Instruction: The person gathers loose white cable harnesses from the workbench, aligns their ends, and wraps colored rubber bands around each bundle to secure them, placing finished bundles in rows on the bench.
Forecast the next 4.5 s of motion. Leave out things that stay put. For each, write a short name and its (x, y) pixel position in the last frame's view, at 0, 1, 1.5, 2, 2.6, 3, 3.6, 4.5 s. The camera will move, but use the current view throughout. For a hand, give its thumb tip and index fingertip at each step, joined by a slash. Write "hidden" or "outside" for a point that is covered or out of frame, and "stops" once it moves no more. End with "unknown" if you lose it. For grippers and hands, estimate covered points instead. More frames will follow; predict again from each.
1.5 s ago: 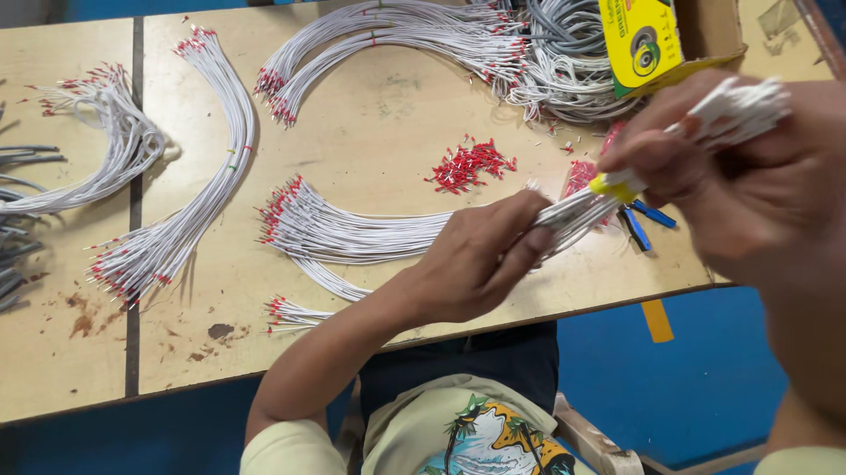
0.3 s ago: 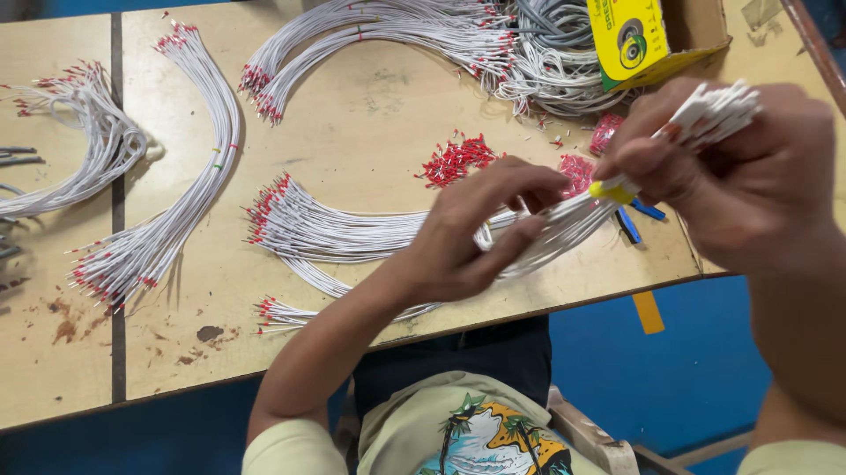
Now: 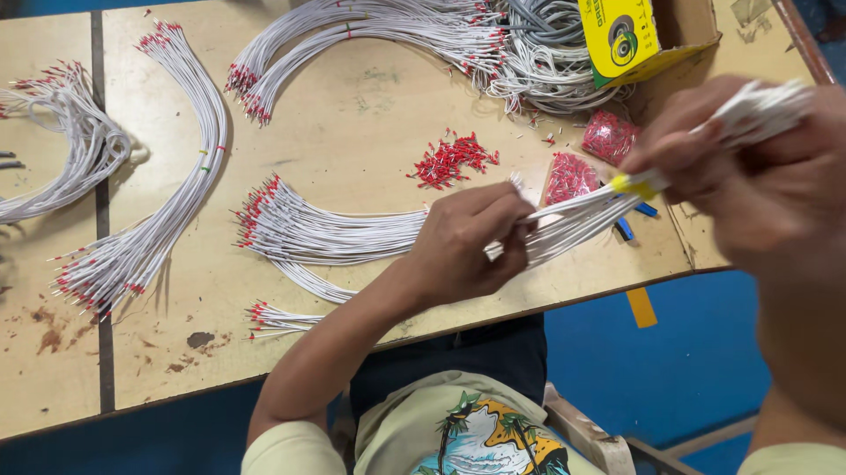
white cable bundle with yellow band: (545, 234) (547, 209) (584, 232) (563, 225) (385, 230) stops
white cable bundle with green band: (341, 297) (341, 297) (341, 297) (341, 297) (341, 297) (408, 269) (419, 272) (534, 244)
left hand: (512, 238)/(520, 228) (405, 267)/(420, 253) (423, 275)/(422, 265) (484, 283)/(490, 240) (339, 247)/(349, 223) (402, 277)/(389, 284) (485, 296)/(488, 273) (422, 325)/(429, 317)
right hand: (692, 134)/(677, 151) (771, 119)/(738, 148) (765, 132)/(736, 151) (692, 154)/(684, 153) (490, 215)/(491, 205) (507, 271)/(499, 251) (530, 265)/(522, 254) (731, 155)/(703, 168)

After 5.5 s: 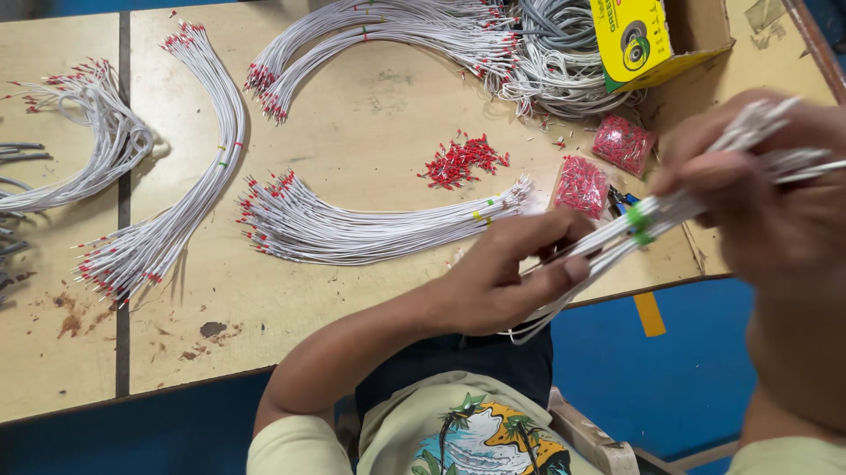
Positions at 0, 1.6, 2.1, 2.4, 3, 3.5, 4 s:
white cable bundle with green band: (562, 270) (530, 220) (403, 254) (412, 248) (445, 256) (456, 262) (433, 268)
large bunch of white cable bundles: (383, 228) (383, 228) (405, 226) (410, 223) (443, 243) (454, 244) (429, 251)
left hand: (578, 268)/(583, 262) (441, 266)/(413, 256) (362, 280)/(350, 224) (380, 261)/(360, 198) (411, 276)/(394, 235) (413, 279)/(395, 238) (398, 282)/(376, 243)
right hand: (715, 161)/(681, 173) (707, 158)/(688, 175) (512, 235)/(521, 207) (480, 251)/(485, 199) (510, 258)/(517, 209) (511, 244)/(519, 208) (507, 238)/(513, 218)

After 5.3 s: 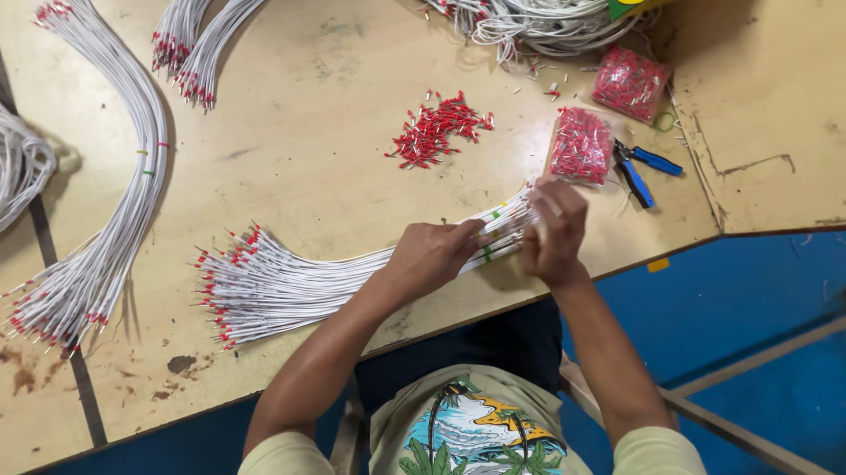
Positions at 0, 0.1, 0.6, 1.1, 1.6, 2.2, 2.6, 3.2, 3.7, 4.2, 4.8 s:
white cable bundle with green band: (364, 296) (364, 297) (390, 300) (390, 300) (390, 300) (390, 300) (390, 300) (390, 300) (390, 300) (390, 300) (402, 307)
thin white cable bundle with yellow band: hidden hidden (413, 320) (417, 336) (421, 323) (415, 314) (413, 276) (386, 226) (390, 218) (387, 188) (393, 201)
large bunch of white cable bundles: (370, 274) (371, 279) (381, 284) (381, 284) (381, 284) (381, 284) (381, 284) (381, 284) (381, 284) (381, 284) (390, 286)
left hand: (482, 244)/(482, 227) (482, 250)/(483, 233) (469, 331)/(458, 321) (449, 355)/(439, 342) (425, 345)/(419, 324) (429, 323)/(424, 311) (352, 292)/(344, 286) (332, 249)/(333, 235) (344, 243)/(352, 225) (344, 202)/(346, 193) (309, 284)/(295, 280)
right hand: (527, 217)/(530, 196) (510, 227)/(504, 209) (529, 313)/(527, 309) (523, 343)/(521, 330) (560, 316)/(556, 309) (547, 299)/(543, 296) (559, 260)/(553, 261) (523, 208)/(497, 191) (400, 295)/(389, 249) (366, 328)/(334, 301) (478, 256)/(480, 217)

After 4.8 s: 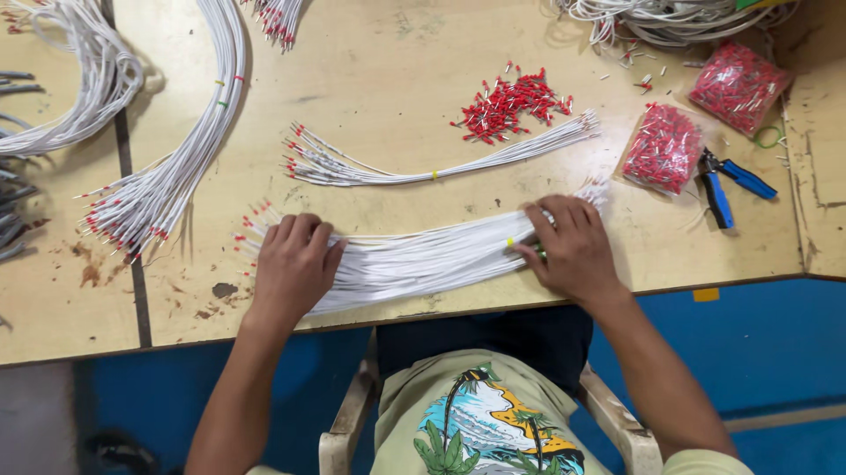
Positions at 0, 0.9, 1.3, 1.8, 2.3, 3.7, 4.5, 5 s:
white cable bundle with green band: (430, 284) hidden hidden hidden (436, 303) stops
white cable bundle with yellow band: hidden (428, 297) (448, 287) (450, 289) (474, 321) (453, 313) (432, 221) (455, 188)
left hand: (342, 242)/(329, 235) (530, 280)/(518, 271) (445, 294)/(430, 289) (468, 311)/(460, 271) (506, 335)/(500, 322) (430, 322)/(420, 311) (339, 240)/(347, 222) (460, 267)/(459, 235)
right hand: (516, 248)/(527, 207) (556, 270)/(547, 256) (585, 277)/(580, 269) (584, 290)/(568, 275) (598, 330)/(582, 315) (598, 322)/(582, 308) (601, 200)/(600, 196) (569, 237)/(562, 215)

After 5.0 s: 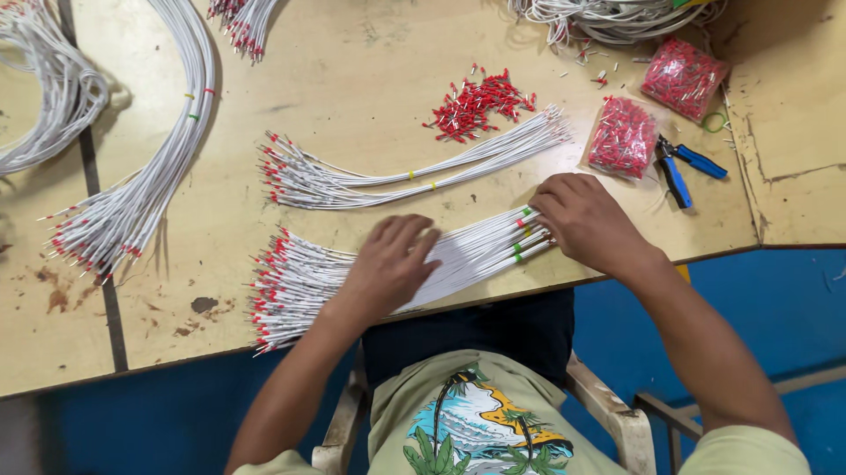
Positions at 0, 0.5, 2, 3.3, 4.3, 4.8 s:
white cable bundle with red band: (443, 259) (411, 276) (455, 345) (444, 296) (422, 201) (422, 201)
left hand: (438, 265)/(435, 233) (507, 260)/(508, 226) (477, 356)/(465, 345) (395, 314)/(385, 308) (362, 241)/(349, 205) (535, 264)/(539, 228)
right hand: (543, 228)/(534, 206) (558, 222)/(544, 208) (598, 360)/(589, 341) (628, 280)/(626, 271) (544, 198)/(532, 182) (568, 245)/(563, 228)

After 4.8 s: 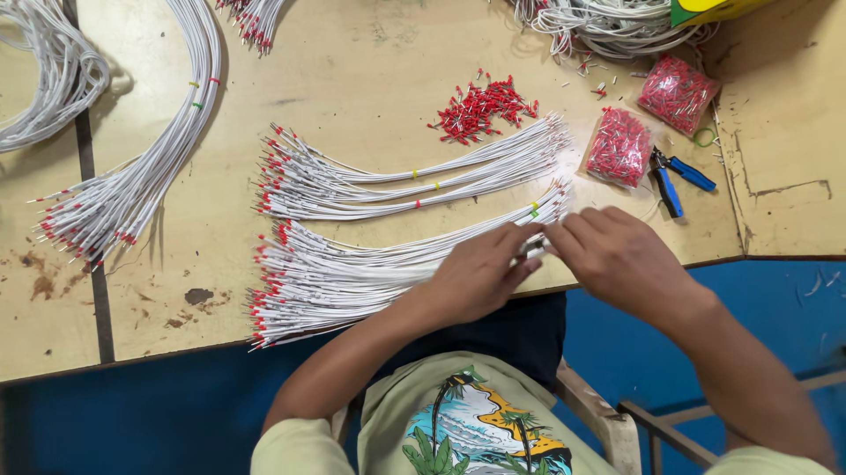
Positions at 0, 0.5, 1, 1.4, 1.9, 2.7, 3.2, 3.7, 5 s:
white cable bundle with green band: (416, 284) (437, 322) (434, 341) (437, 343) (447, 346) (463, 291) (433, 210) stops
white cable bundle with yellow band: hidden (429, 240) (429, 240) (429, 240) (429, 240) (429, 240) (429, 240) (429, 241) (466, 259)
left hand: (534, 269)/(538, 234) (533, 362)/(518, 351) (520, 382)/(510, 362) (511, 384)/(501, 363) (486, 375)/(480, 362) (396, 304)/(391, 290) (374, 257)/(370, 226) (486, 259)/(486, 232) (372, 269)/(380, 264)
right hand: (567, 252)/(562, 235) (570, 363)/(572, 350) (572, 382)/(576, 370) (581, 385)/(580, 370) (600, 381)/(592, 363) (642, 272)/(636, 266) (542, 214)/(531, 197) (550, 224)/(554, 212) (614, 261)/(613, 275)

